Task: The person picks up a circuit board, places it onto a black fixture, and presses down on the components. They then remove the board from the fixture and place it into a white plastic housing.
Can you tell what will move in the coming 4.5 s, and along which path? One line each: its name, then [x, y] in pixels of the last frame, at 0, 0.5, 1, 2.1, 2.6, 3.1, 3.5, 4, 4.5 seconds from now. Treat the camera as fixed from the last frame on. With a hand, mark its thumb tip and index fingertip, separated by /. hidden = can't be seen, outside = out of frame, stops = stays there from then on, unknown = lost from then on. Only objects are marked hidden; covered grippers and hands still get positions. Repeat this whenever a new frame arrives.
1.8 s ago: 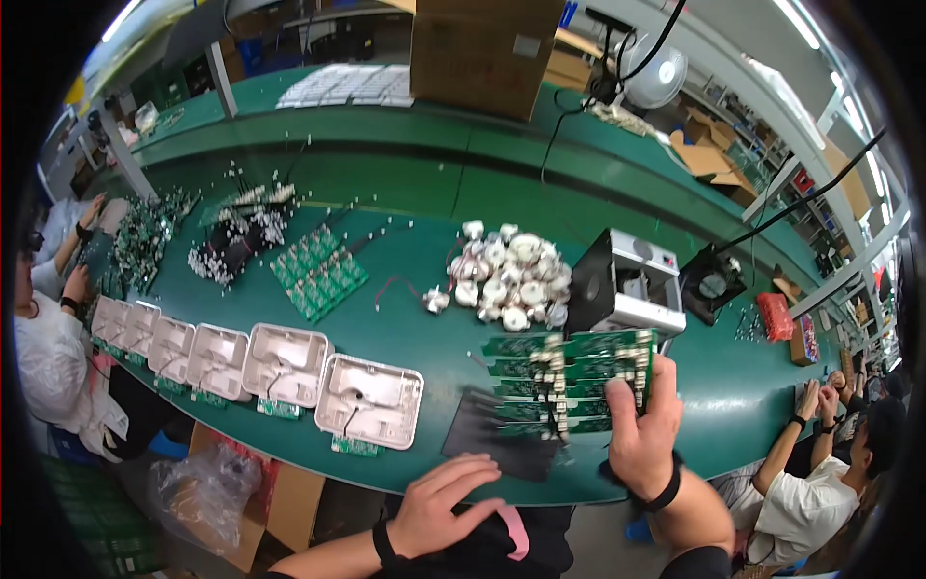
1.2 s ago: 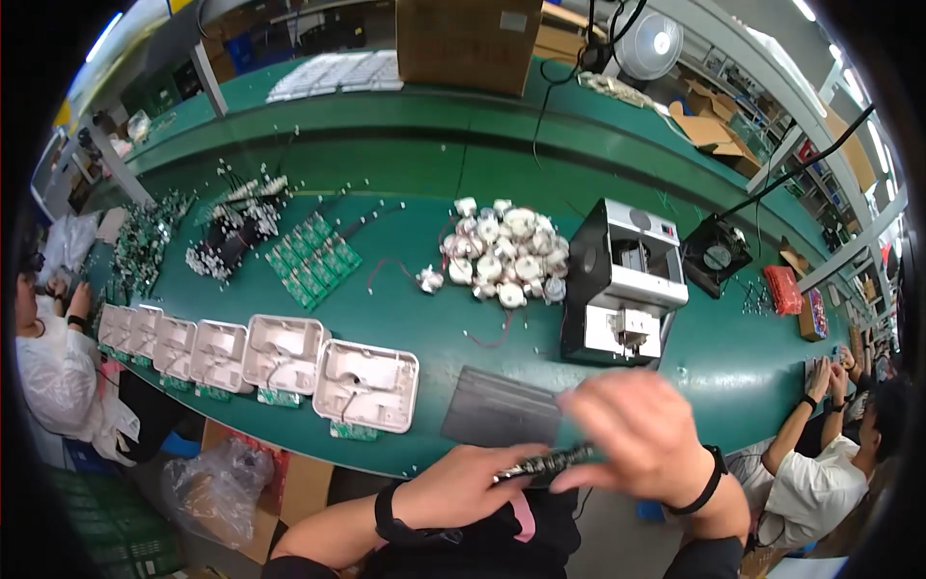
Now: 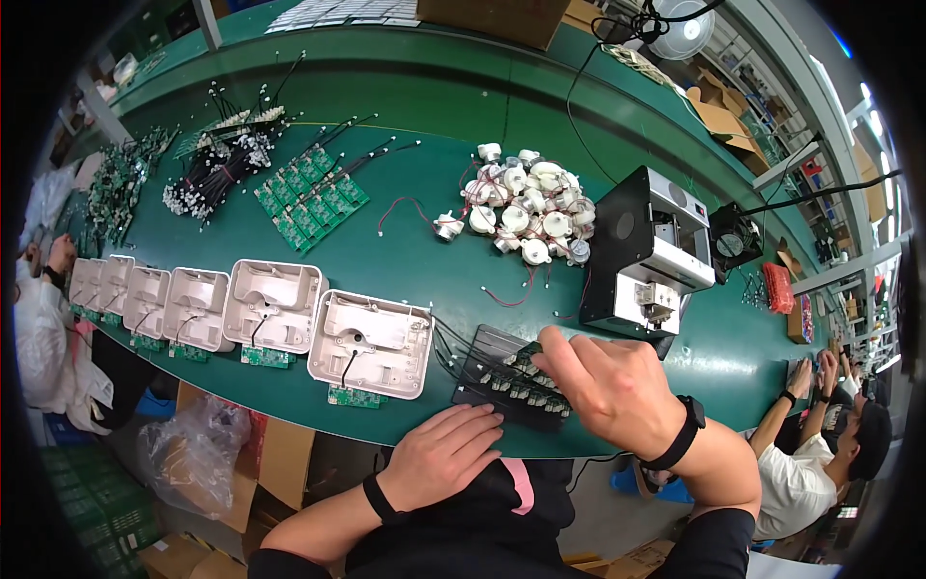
green circuit board panel with wires: [521, 379] [516, 382] [504, 398] [675, 408] [641, 371] [657, 364] [652, 396] [564, 438] [508, 456]
left hand: [494, 454]/[497, 431] [492, 450]/[493, 433] [492, 451]/[494, 436] [503, 362]/[518, 339] [567, 328]/[564, 319] [585, 355]/[593, 339] [566, 353]/[572, 339] [435, 357]/[540, 362] [467, 418]/[502, 369]
right hand: [548, 370]/[555, 346] [545, 385]/[558, 371] [537, 416]/[551, 401] [604, 268]/[601, 257] [563, 268]/[583, 262] [574, 231]/[590, 233] [577, 253]/[595, 243] [507, 400]/[509, 377] [499, 301]/[517, 284]

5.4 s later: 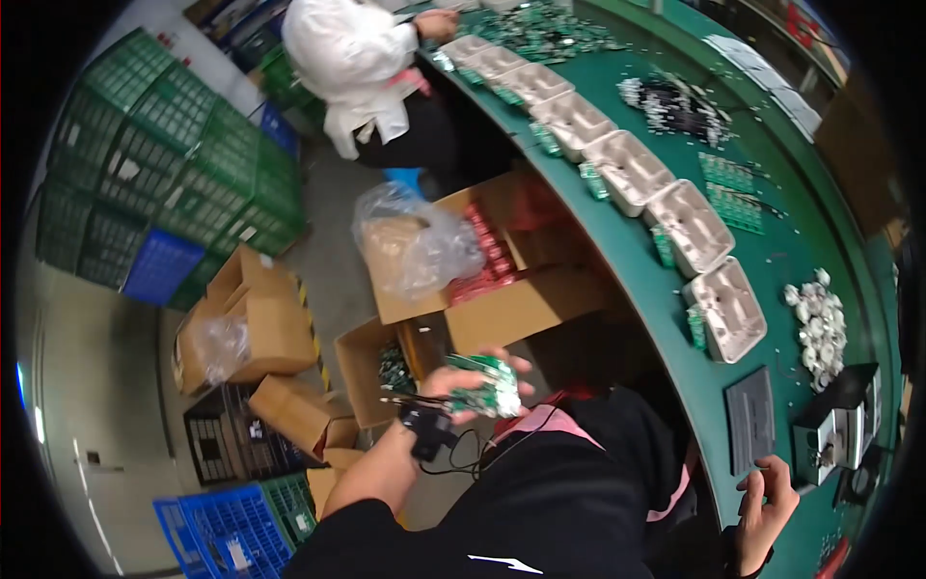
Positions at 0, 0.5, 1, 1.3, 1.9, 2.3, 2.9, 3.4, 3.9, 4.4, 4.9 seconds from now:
green circuit board panel with wires: [485, 386] [446, 376] [446, 376] [446, 376] [446, 376] [446, 376] [446, 376] [446, 376] hidden hidden hidden
green circuit board panel with wires: [732, 193] [732, 193] [732, 193] [732, 193] [732, 193] [732, 193] [732, 193] [732, 193] [732, 193] [724, 196] [840, 349]
small green circuit board with wire: hidden hidden hidden [437, 266] [765, 251] [700, 244] [517, 197] hidden hidden hidden hidden
left hand: [475, 380]/[501, 353] [320, 355]/[332, 348] [351, 211]/[374, 215] [426, 131]/[461, 145] [757, 119]/[785, 149] [691, 201]/[695, 189] [463, 237]/[461, 229] [365, 322]/[347, 297] [687, 180]/[682, 143] [690, 188]/[686, 147] [814, 304]/[833, 290]
right hand: [755, 474]/[759, 466] [698, 466]/[712, 451] [733, 488]/[745, 480] [725, 456]/[737, 449] [703, 332]/[730, 303] [724, 405]/[736, 395] [713, 458]/[716, 455] [703, 453]/[713, 447] [726, 460]/[738, 457] [757, 463]/[762, 459] [831, 430]/[869, 421]

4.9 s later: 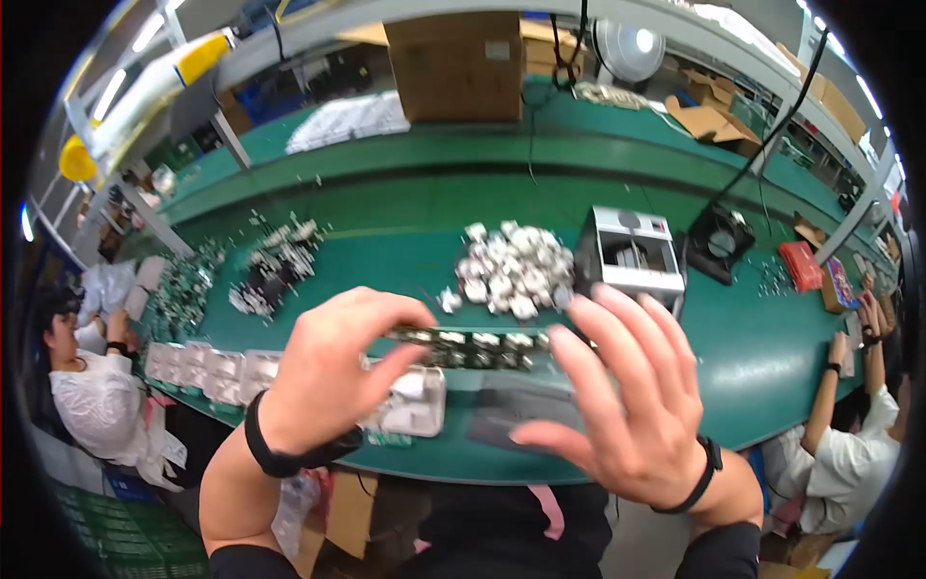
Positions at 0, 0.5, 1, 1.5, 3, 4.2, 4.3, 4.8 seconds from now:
green circuit board panel with wires: [466, 349] [548, 415] [538, 435] [538, 402] [543, 514] [517, 431] [518, 431] [496, 448]
left hand: [413, 344]/[413, 313] [509, 485]/[505, 455] [509, 485]/[505, 462] [508, 481]/[505, 462] [534, 540]/[557, 525] [509, 490]/[505, 471] [507, 487]/[504, 467] [503, 483]/[502, 464]
right hand: [551, 402]/[577, 353] [570, 416]/[577, 390] [571, 444]/[563, 423] [559, 400]/[559, 367] [549, 506]/[553, 479] [537, 422]/[527, 403] [535, 426]/[526, 407] [521, 450]/[523, 432]

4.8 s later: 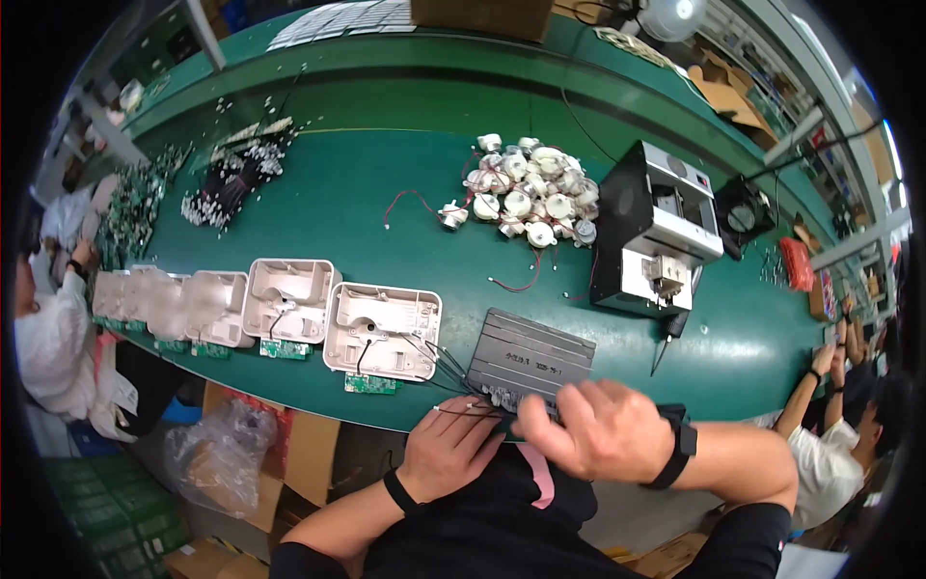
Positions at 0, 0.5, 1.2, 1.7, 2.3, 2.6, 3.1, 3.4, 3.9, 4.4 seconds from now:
green circuit board panel with wires: [506, 401] [543, 347] [574, 318] [568, 318] [562, 301] [544, 293] [554, 311] [574, 237] [475, 322] [478, 335]
small green circuit board with wire: hidden hidden hidden hidden hidden hidden [590, 343] [559, 358] [559, 358] [623, 296]
left hand: [495, 436]/[496, 413] [491, 432]/[495, 407] [563, 357]/[565, 332] [544, 297]/[557, 293] [546, 316]/[567, 315] [545, 278]/[555, 271] [567, 291]/[578, 292] [529, 252]/[553, 262] [435, 260]/[519, 262] [424, 290]/[502, 273]
right hand: [536, 405]/[544, 384] [539, 287]/[551, 268] [599, 265]/[612, 243] [579, 244]/[599, 226] [553, 224]/[563, 206] [571, 182]/[596, 182] [556, 169]/[575, 165] [639, 151]/[640, 144] [593, 312]/[605, 285] [602, 352]/[620, 321]

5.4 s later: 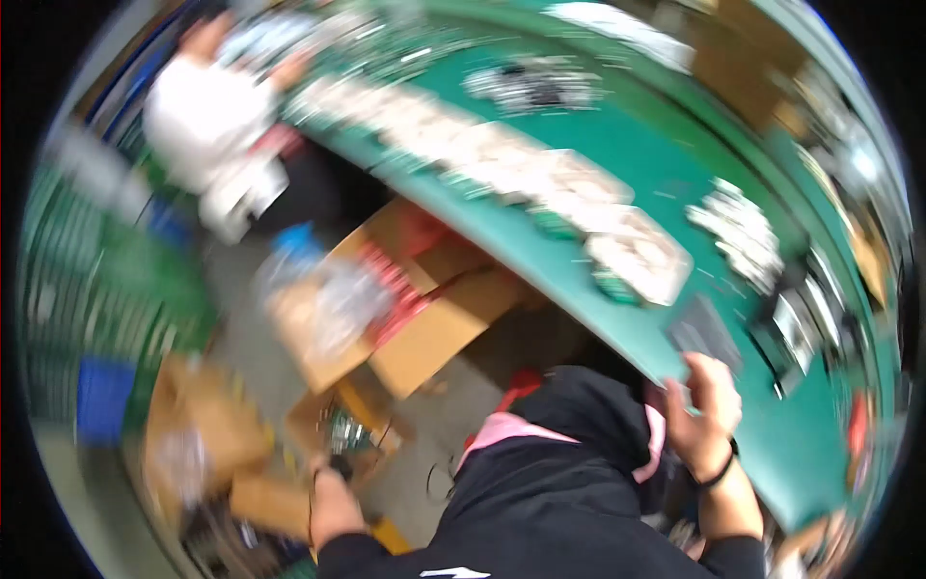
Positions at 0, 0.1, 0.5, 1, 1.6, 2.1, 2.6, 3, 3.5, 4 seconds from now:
black slotted fixture: [703, 336] [703, 336] [691, 344] [759, 215] [667, 118] [738, 198] [681, 372] [680, 362] [685, 368] [695, 366]
left hand: [342, 438]/[352, 437] [348, 485]/[351, 480] [371, 277]/[368, 263] [779, 246]/[767, 195] [678, 134]/[668, 91] [781, 153]/[759, 196] [744, 208]/[728, 209] [703, 185]/[694, 177] [731, 173]/[719, 161] [442, 63]/[418, 63]
right hand: [674, 381]/[689, 355] [693, 376]/[713, 351] [694, 394]/[736, 346] [774, 262]/[808, 226] [720, 396]/[732, 392] [749, 319]/[748, 303] [714, 388]/[719, 378] [720, 391]/[728, 382] [729, 394]/[732, 388] [738, 386]/[741, 382]

